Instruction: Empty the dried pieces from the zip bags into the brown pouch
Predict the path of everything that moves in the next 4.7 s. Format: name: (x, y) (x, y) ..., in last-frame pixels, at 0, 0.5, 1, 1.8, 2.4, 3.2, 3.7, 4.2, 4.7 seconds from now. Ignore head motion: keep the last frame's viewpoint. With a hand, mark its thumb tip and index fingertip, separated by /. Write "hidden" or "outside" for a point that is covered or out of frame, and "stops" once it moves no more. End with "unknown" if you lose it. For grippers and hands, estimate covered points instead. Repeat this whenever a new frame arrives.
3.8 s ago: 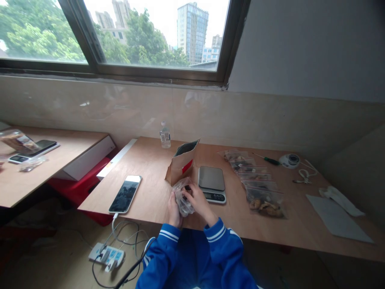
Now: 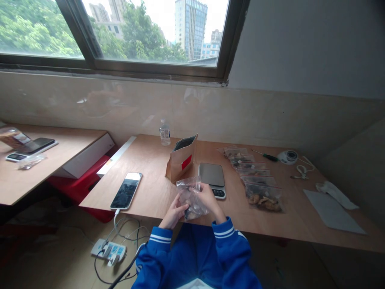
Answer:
clear zip bag of dark dried pieces: (191, 199) (181, 190) (180, 189) (179, 188) (168, 192) (170, 192) (175, 194) (186, 199) (189, 197)
bunch of dark dried strips: hidden (190, 175) (179, 145) hidden hidden hidden hidden hidden hidden
left hand: (188, 204)/(186, 189) (177, 196)/(177, 184) (176, 196)/(176, 183) (174, 195)/(174, 183) (168, 198)/(166, 186) (169, 196)/(169, 185) (170, 191)/(178, 186) unknown
right hand: (189, 188)/(188, 187) (192, 175)/(189, 175) (184, 143)/(179, 145) (193, 141)/(187, 139) (180, 185)/(176, 187) (190, 156)/(184, 149) (183, 195)/(178, 195) (182, 203)/(177, 202) (182, 210)/(178, 204)

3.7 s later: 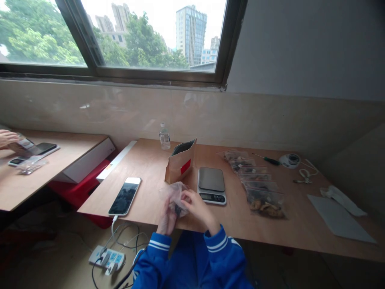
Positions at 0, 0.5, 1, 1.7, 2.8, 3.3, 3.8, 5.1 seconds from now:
clear zip bag of dark dried pieces: (174, 199) (186, 206) (189, 206) (184, 197) (174, 196) (173, 195) hidden (176, 198)
dark dried piece: hidden hidden hidden hidden (185, 136) (179, 149) hidden hidden
right hand: (182, 201)/(177, 200) (181, 208)/(176, 207) (180, 216)/(177, 210) (178, 204)/(176, 198) (186, 137)/(183, 139) (187, 147)/(178, 150) (194, 192)/(186, 193) (178, 194)/(182, 187)

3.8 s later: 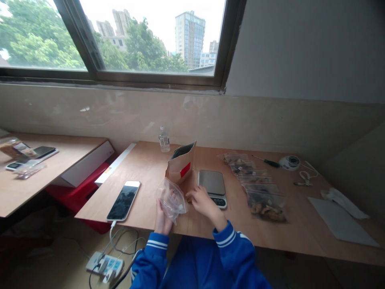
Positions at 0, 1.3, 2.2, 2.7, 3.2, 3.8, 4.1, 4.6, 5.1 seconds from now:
clear zip bag of dark dried pieces: hidden (176, 203) (186, 208) (185, 203) (189, 200) stops
clear zip bag of tan dried slices: (268, 209) (268, 209) (268, 209) (268, 209) (270, 209) (271, 217) (269, 226) (194, 209) (190, 208)
right hand: (194, 196)/(186, 197) (177, 199)/(182, 191) (197, 187)/(193, 188) (271, 193)/(265, 187) (283, 203)/(280, 201) (273, 208)/(272, 204) (275, 216)/(273, 217) (214, 214)/(205, 212) (198, 216)/(194, 213)

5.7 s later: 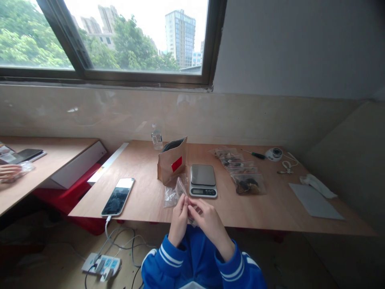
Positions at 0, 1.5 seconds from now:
clear zip bag of tan dried slices: (186, 201) (199, 200)
left hand: (189, 198)/(192, 201) (199, 196)/(201, 202)
right hand: (190, 207)/(186, 201) (200, 200)/(200, 204)

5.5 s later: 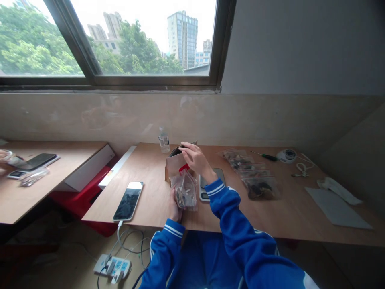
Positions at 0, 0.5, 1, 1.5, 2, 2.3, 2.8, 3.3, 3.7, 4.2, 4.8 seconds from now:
bunch of tan dried slices: hidden hidden hidden hidden (194, 185) (196, 178) (182, 142) (185, 149) (187, 147) (185, 147) (182, 141)
right hand: (185, 152)/(179, 151) (192, 181)/(188, 181) (185, 182)/(183, 180) (184, 190)/(183, 186) (192, 183)/(192, 180) (197, 174)/(197, 172) (183, 138)/(182, 136) (181, 147)/(176, 147) (185, 145)/(180, 146) (183, 143)/(178, 145) (177, 137)/(177, 141)

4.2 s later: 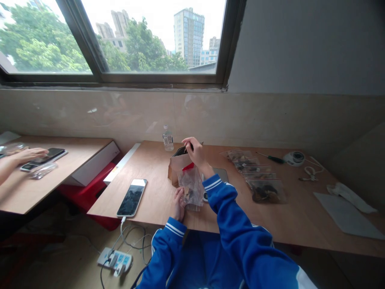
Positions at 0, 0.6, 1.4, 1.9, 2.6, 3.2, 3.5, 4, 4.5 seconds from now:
clear zip bag of tan dried slices: (191, 189) (191, 189) (191, 186) (197, 188) (199, 188) (191, 192) (191, 194) (191, 194) (193, 190)
left hand: (184, 190)/(184, 189) (184, 190)/(184, 188) (186, 194)/(184, 187) (190, 192)/(188, 186) (190, 193)/(188, 192) (180, 196)/(177, 191) stops
right hand: (188, 142)/(183, 144) (182, 136)/(182, 139) (199, 185)/(197, 186) unknown

